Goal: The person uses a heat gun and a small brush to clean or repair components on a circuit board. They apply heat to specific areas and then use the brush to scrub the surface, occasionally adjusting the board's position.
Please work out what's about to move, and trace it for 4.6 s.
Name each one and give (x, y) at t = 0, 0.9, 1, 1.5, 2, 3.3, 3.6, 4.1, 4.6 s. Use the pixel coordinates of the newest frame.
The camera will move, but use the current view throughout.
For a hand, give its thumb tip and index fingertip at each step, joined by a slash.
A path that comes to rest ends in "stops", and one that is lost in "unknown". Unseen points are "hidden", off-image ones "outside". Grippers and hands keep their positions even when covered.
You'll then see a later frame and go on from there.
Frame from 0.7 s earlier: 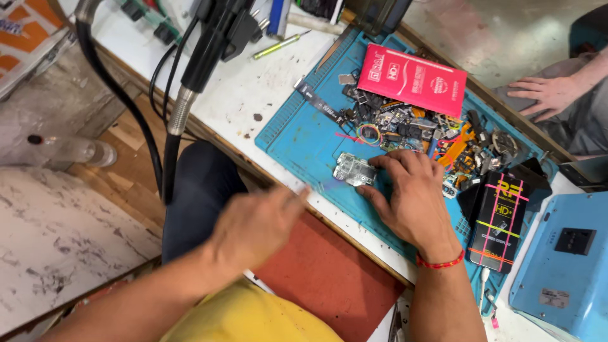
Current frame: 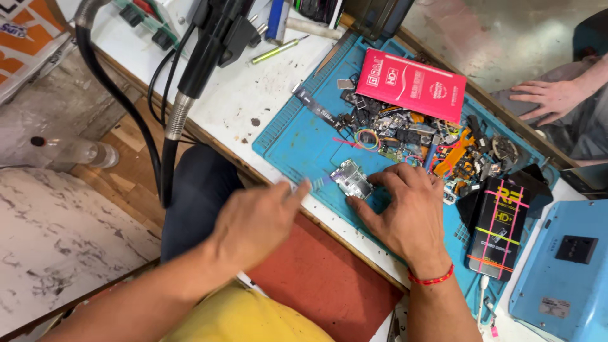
small phone circuit board: (351, 180) (351, 180) (351, 183) (350, 179) (346, 181) (341, 174) (356, 130) (350, 154) (343, 182)
purple toothbrush: (314, 184) (311, 191) (312, 193) (358, 206) (385, 182) hidden hidden (358, 161) (363, 171)
left hand: (285, 213)/(305, 189) (286, 218)/(304, 193) (285, 214)/(303, 187) (335, 237)/(344, 216) (332, 191)/(354, 150) (327, 186)/(329, 154) (324, 171)/(334, 153) (331, 188)/(334, 166) (328, 206)/(329, 185)
right hand: (352, 201)/(370, 184) (366, 203)/(373, 185) (366, 204)/(374, 186) (360, 218)/(352, 197) (386, 214)/(388, 182) (382, 166)/(385, 127) (372, 187)/(360, 134) (381, 189)/(364, 147) (373, 213)/(363, 176)

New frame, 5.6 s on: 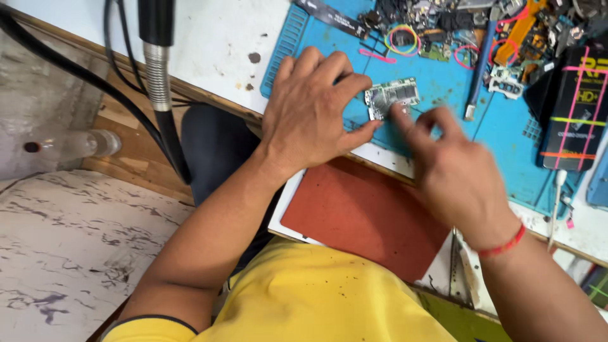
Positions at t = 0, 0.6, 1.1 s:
purple toothbrush: (387, 109) (398, 107) (406, 80)
right hand: (431, 143)/(404, 103) (436, 154)/(418, 94) (434, 137)/(404, 89)

